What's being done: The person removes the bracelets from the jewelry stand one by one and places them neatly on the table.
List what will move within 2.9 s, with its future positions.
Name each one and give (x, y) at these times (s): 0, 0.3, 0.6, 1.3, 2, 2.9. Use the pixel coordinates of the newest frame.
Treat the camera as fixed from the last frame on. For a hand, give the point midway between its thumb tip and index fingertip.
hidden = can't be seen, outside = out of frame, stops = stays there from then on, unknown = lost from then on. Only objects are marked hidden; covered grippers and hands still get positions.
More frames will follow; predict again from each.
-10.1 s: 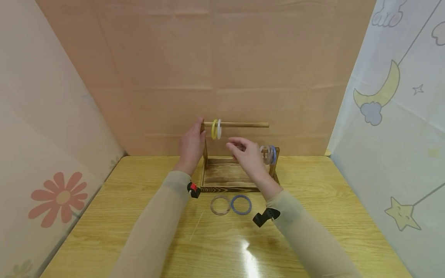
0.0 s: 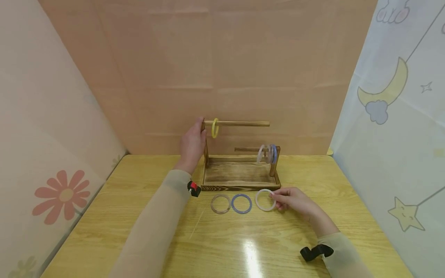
right hand: (275, 198) (274, 199) (274, 201) (273, 203) (272, 200) (257, 176)

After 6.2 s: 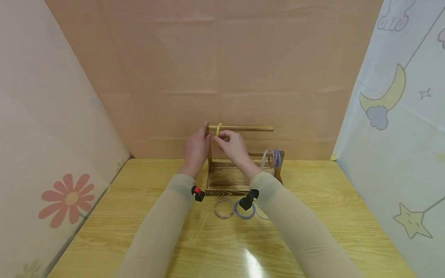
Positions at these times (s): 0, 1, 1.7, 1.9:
yellow bracelet: hidden (221, 131) (228, 130) (231, 130)

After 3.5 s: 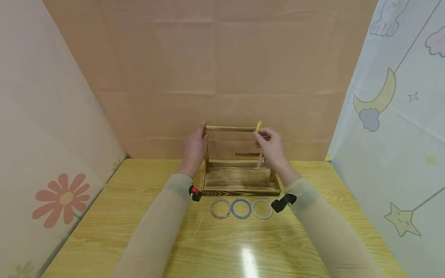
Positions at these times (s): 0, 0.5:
yellow bracelet: (257, 130) (268, 131)
right hand: (258, 132) (269, 133)

